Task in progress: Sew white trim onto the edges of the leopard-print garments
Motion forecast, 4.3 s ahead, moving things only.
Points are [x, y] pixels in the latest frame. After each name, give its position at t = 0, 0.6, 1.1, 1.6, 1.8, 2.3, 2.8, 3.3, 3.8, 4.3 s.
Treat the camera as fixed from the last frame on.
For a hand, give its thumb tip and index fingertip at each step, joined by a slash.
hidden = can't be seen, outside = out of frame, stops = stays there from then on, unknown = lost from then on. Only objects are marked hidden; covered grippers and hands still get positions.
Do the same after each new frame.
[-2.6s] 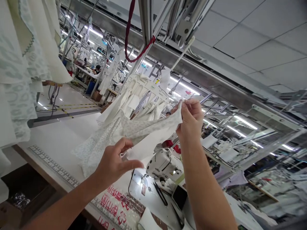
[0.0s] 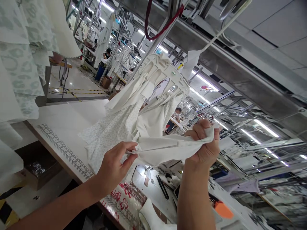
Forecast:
leopard-print garment: [139, 137] [140, 137] [140, 136] [139, 133] [138, 132] [143, 134] [143, 134] [145, 133] [150, 128] [148, 128]
left hand: [136, 153]/[138, 146] [135, 154]/[140, 156] [133, 153]/[137, 153] [130, 150]/[135, 145] [125, 149]/[134, 151] [133, 141]/[141, 139] [131, 150]/[131, 149] [167, 160]/[162, 148] [156, 143]/[151, 142] [150, 146]/[156, 149]

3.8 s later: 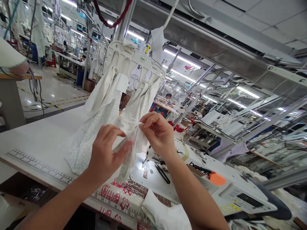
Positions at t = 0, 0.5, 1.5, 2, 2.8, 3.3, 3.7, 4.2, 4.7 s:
leopard-print garment: [120, 125] [119, 125] [110, 126] [108, 129] [111, 130] [106, 133] [112, 133] [111, 132] [109, 133]
left hand: [130, 138]/[126, 139] [126, 143]/[131, 145] [118, 136]/[122, 141] [114, 151]/[115, 142] [103, 142]/[100, 148] [102, 150]/[99, 153] [109, 151]/[106, 153] [112, 153]/[112, 150] [115, 157]/[114, 154]
right hand: [142, 127]/[146, 129] [139, 128]/[148, 128] [137, 115]/[137, 119] [141, 112]/[143, 114] [146, 108]/[154, 111] [150, 110]/[157, 112] [153, 111]/[162, 113] [155, 109]/[164, 113] [153, 107]/[163, 110]

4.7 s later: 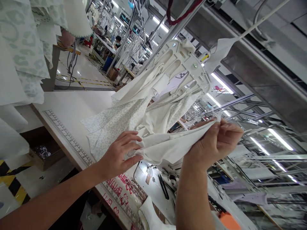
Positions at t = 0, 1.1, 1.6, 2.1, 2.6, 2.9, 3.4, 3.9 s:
leopard-print garment: [145, 129] [145, 129] [139, 131] [144, 132] [140, 129] [145, 142] [161, 171] [131, 187]
left hand: [142, 155]/[143, 152] [143, 154]/[148, 152] [129, 161]/[130, 160] [149, 156]/[153, 158] [153, 155]/[154, 151] [175, 146]/[170, 144] [287, 192]/[255, 171] [208, 190]/[203, 176]
right hand: [212, 122]/[221, 130] [219, 123]/[230, 131] [169, 147]/[169, 143] [162, 220]/[165, 207] [149, 195]/[151, 184] [150, 189]/[160, 176] [161, 187]/[161, 172] [129, 190]/[115, 196]

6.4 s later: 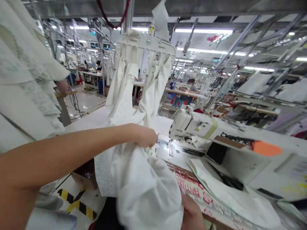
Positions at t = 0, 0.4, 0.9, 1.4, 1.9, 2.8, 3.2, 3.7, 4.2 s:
leopard-print garment: [137, 169] [140, 149] [147, 151] [147, 151] [151, 129] [154, 126] [144, 139] [144, 134] [143, 112]
left hand: [151, 139]/[152, 141] [134, 149]/[148, 148] [191, 146]/[180, 146] [172, 146]/[178, 143] [164, 155]/[172, 156] [157, 144]/[165, 145] [171, 135]/[172, 134] [210, 90]/[204, 99] [190, 134]/[183, 134]
right hand: [175, 190]/[163, 186] [169, 179]/[162, 179] [196, 182]/[205, 189] [203, 147]/[190, 151] [206, 153]/[191, 154] [169, 151]/[167, 148] [175, 137]/[170, 137] [188, 141]/[174, 138] [149, 188]/[146, 176]

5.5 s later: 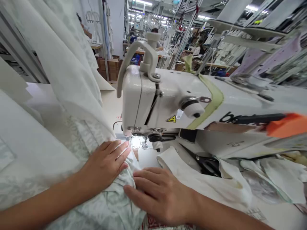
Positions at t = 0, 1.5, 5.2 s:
leopard-print garment: [72, 141] [82, 141] [61, 146]
white fabric trim strip: [211, 188] [221, 214] hidden
left hand: [126, 161]/[131, 150] outside/[135, 216] unknown
right hand: [134, 199]/[127, 192] [202, 224]/[199, 199] unknown

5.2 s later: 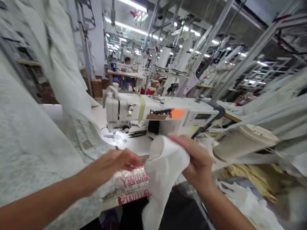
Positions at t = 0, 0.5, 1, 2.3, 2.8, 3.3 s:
leopard-print garment: [65, 150] [65, 150] [65, 150] [67, 142] [61, 141] [72, 146]
white fabric trim strip: [163, 172] [147, 216] [142, 191] [112, 172] [115, 164] [117, 165]
left hand: [134, 154]/[143, 170] [147, 183]/[146, 163] [48, 148]/[53, 139] [95, 169]/[109, 162] [112, 139]/[118, 141] [111, 153]/[118, 150]

